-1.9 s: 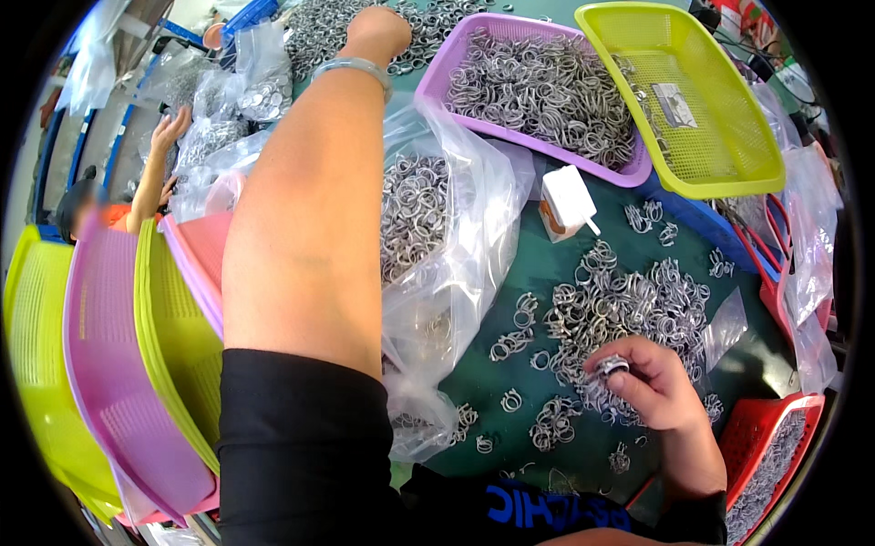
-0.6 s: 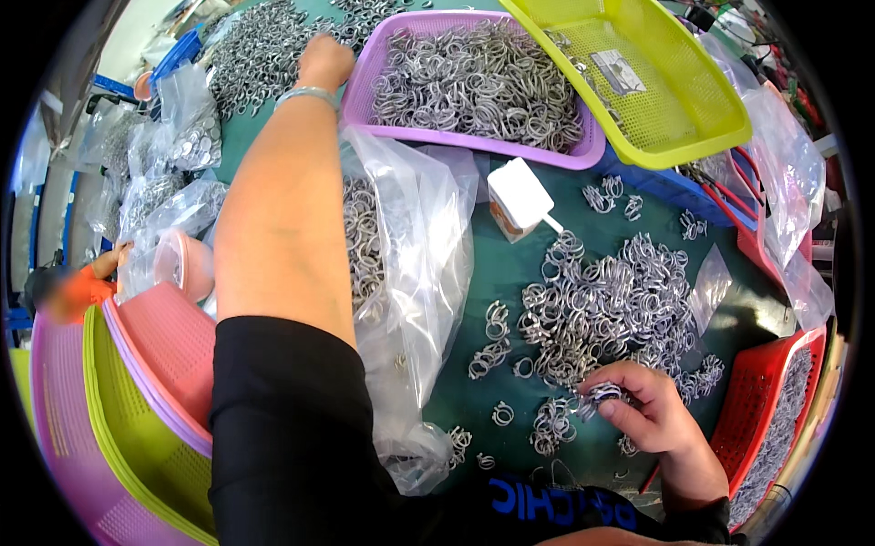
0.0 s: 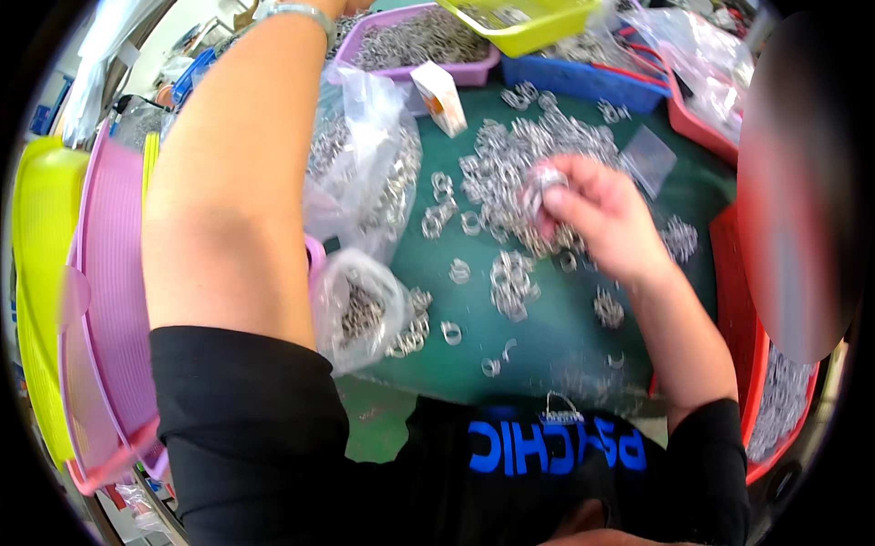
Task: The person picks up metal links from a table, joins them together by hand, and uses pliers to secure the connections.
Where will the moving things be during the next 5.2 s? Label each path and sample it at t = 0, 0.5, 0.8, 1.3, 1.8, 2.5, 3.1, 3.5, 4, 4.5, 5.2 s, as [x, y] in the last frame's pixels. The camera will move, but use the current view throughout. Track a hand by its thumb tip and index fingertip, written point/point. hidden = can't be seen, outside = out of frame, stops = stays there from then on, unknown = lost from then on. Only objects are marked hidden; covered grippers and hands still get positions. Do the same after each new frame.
cluster of linked silver rings: [543, 188] [634, 391] [612, 453] [621, 448] [582, 439] [545, 445] [540, 444] [540, 443] [541, 446] [557, 456] [569, 501]
left hand: [361, 11]/[366, 7] [617, 418]/[624, 374] [593, 457]/[608, 435] [604, 455]/[619, 432] [569, 448]/[583, 428] [528, 458]/[545, 434] [525, 465]/[537, 442] [524, 461]/[537, 439] [516, 457]/[531, 435] [496, 383]/[497, 378] [491, 329]/[495, 323]
right hand: [549, 200]/[531, 183] [627, 408]/[622, 378] [612, 479]/[610, 453] [624, 468]/[619, 448] [589, 457]/[584, 432] [554, 456]/[549, 437] unknown

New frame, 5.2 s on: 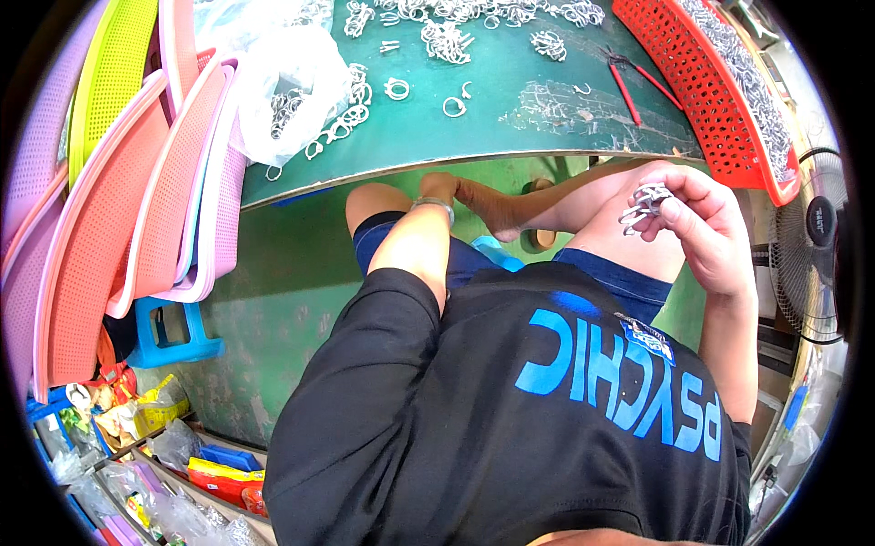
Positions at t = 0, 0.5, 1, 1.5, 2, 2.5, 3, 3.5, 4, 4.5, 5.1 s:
cluster of linked silver rings: [644, 207] [643, 204] [641, 201] [644, 141] [614, 109] [587, 85] [585, 83] [582, 81] [579, 79] [584, 69] [590, 57]
broken silver ring piece: [466, 90] [466, 90] [466, 90] [466, 90] [479, 81] [492, 73] [493, 65] [495, 65] [504, 71] [506, 73] hidden
thin curved metal fragment: [582, 90] [582, 90] [582, 90] [582, 90] [582, 90] [582, 90] [547, 99] [549, 82] [551, 63] [531, 52] hidden
left hand: [443, 195]/[445, 189] [451, 157]/[446, 159] [450, 172]/[449, 171] [487, 199]/[492, 208] [466, 84]/[445, 85] [496, 74]/[488, 80] [491, 51]/[491, 59] [494, 55]/[489, 59] [504, 58]/[512, 56] [506, 47]/[525, 58] outside
right hand: [666, 201]/[645, 184] [664, 197]/[643, 182] [661, 193]/[643, 184] [656, 115]/[639, 114] [575, 96]/[577, 91] [578, 88]/[576, 88] [547, 110]/[540, 101] [555, 114]/[553, 106] [558, 77]/[550, 73] [544, 76]/[535, 61] [562, 57]/[554, 40]

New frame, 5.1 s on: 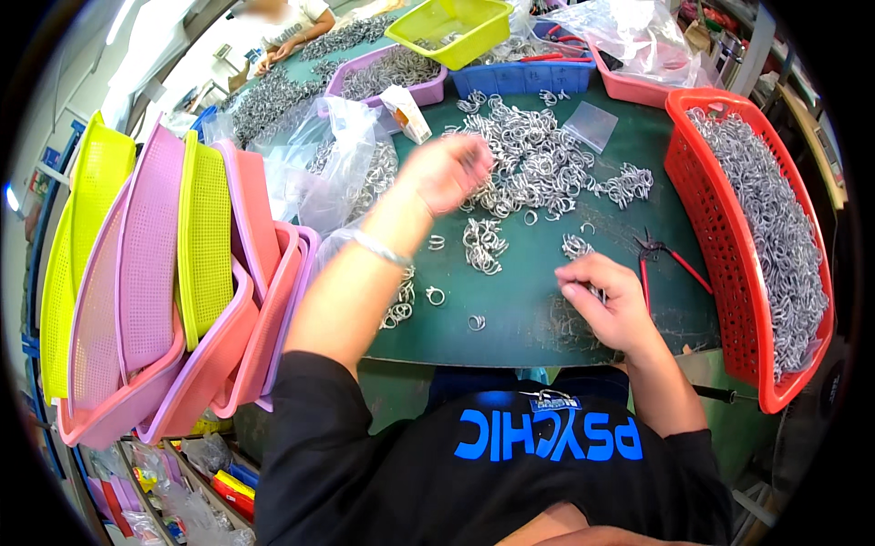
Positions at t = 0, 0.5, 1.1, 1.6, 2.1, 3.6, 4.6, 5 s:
cluster of linked silver rings: [596, 292] [625, 297] [583, 260] [560, 284] [545, 297] [543, 299] [537, 309] [537, 310]
left hand: [472, 136]/[482, 140] [327, 36]/[332, 48] [567, 263]/[569, 243] [556, 299]/[544, 288] [545, 316]/[533, 306] [532, 308]/[542, 292] [530, 311]/[535, 291] [530, 313]/[535, 293]
right hand: [570, 291]/[564, 276] [602, 292]/[594, 284] [610, 261]/[587, 236] [580, 285]/[568, 260] [558, 304]/[549, 281] [567, 307]/[565, 300] [561, 320]/[562, 318] [559, 324]/[560, 316]

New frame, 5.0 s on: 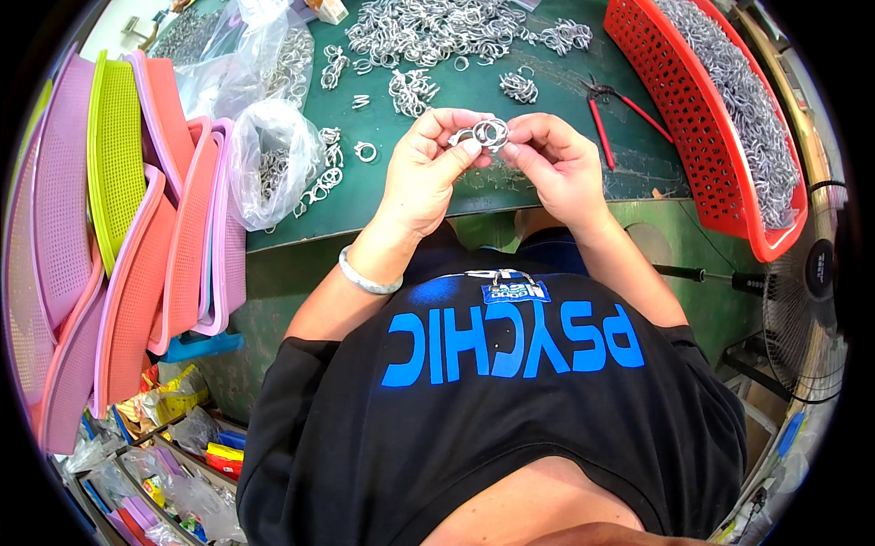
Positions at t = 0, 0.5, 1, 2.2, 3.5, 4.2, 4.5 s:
cluster of linked silver rings: [483, 135] [485, 139] [482, 143] [487, 156] [482, 159] [499, 153] [499, 154]
left hand: [476, 139]/[477, 118] [488, 154]/[486, 120] [475, 140]/[485, 115] [472, 147]/[480, 147] [470, 139]/[477, 151] [484, 161]/[492, 144] [486, 163]/[491, 143]

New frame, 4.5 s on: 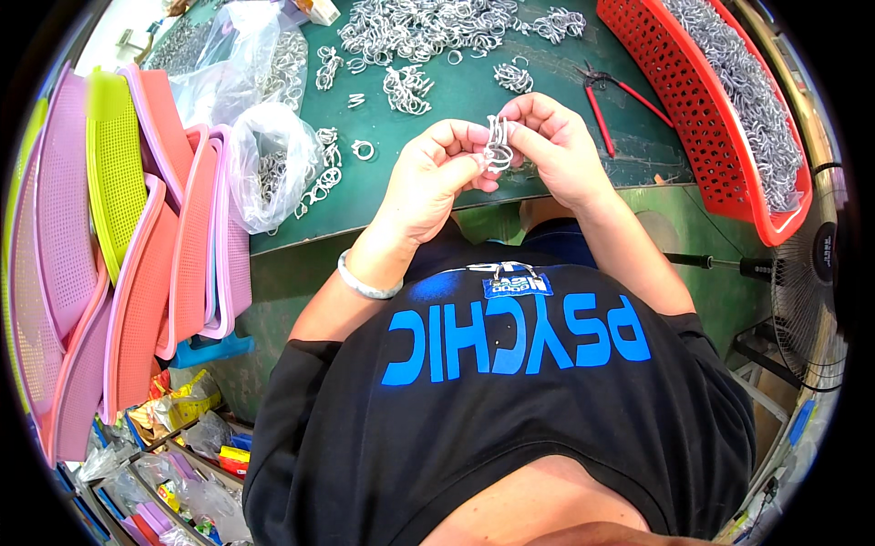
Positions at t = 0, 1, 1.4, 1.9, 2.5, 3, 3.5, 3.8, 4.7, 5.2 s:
bunch of silver rings: [513, 78] [513, 78] [513, 78] [513, 78] [513, 78] [513, 78] [516, 63] [508, 57] [512, 55] [514, 89]
small tangle of silver rings: [328, 145] [328, 145] [328, 145] [328, 145] [328, 145] [328, 145] [328, 145] [328, 145] [383, 124] [418, 112]
left hand: [483, 154]/[488, 135] [733, 368]/[761, 378] [708, 457]/[729, 470] [640, 479]/[656, 488] [562, 532]/[563, 544] [470, 411]/[448, 402] [397, 253]/[386, 238] [379, 247]/[370, 234] [329, 137]/[330, 129] [424, 93]/[422, 98]

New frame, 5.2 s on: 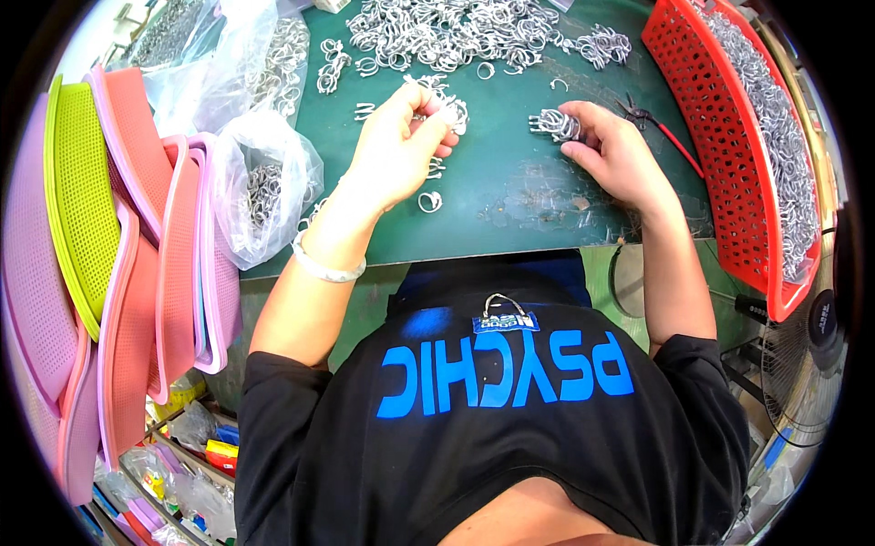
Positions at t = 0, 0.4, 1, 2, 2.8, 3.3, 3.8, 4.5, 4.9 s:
small tangle of silver rings: [440, 136] [473, 130] [486, 155] [472, 153] [463, 146] [462, 144] [470, 139] [476, 145] [476, 145]
left hand: [450, 115]/[446, 119] [453, 122]/[457, 128] [476, 178]/[475, 163] [455, 165]/[452, 158] [435, 154]/[438, 149] [435, 157]/[437, 149] [440, 155]/[446, 152] [452, 159]/[457, 155] [450, 156]/[453, 150]
right hand: [570, 144]/[568, 112] [560, 127]/[562, 105] [509, 154]/[495, 152] [500, 155]/[488, 132] [496, 153]/[480, 134] [494, 144]/[478, 131] [504, 132]/[489, 122] stops

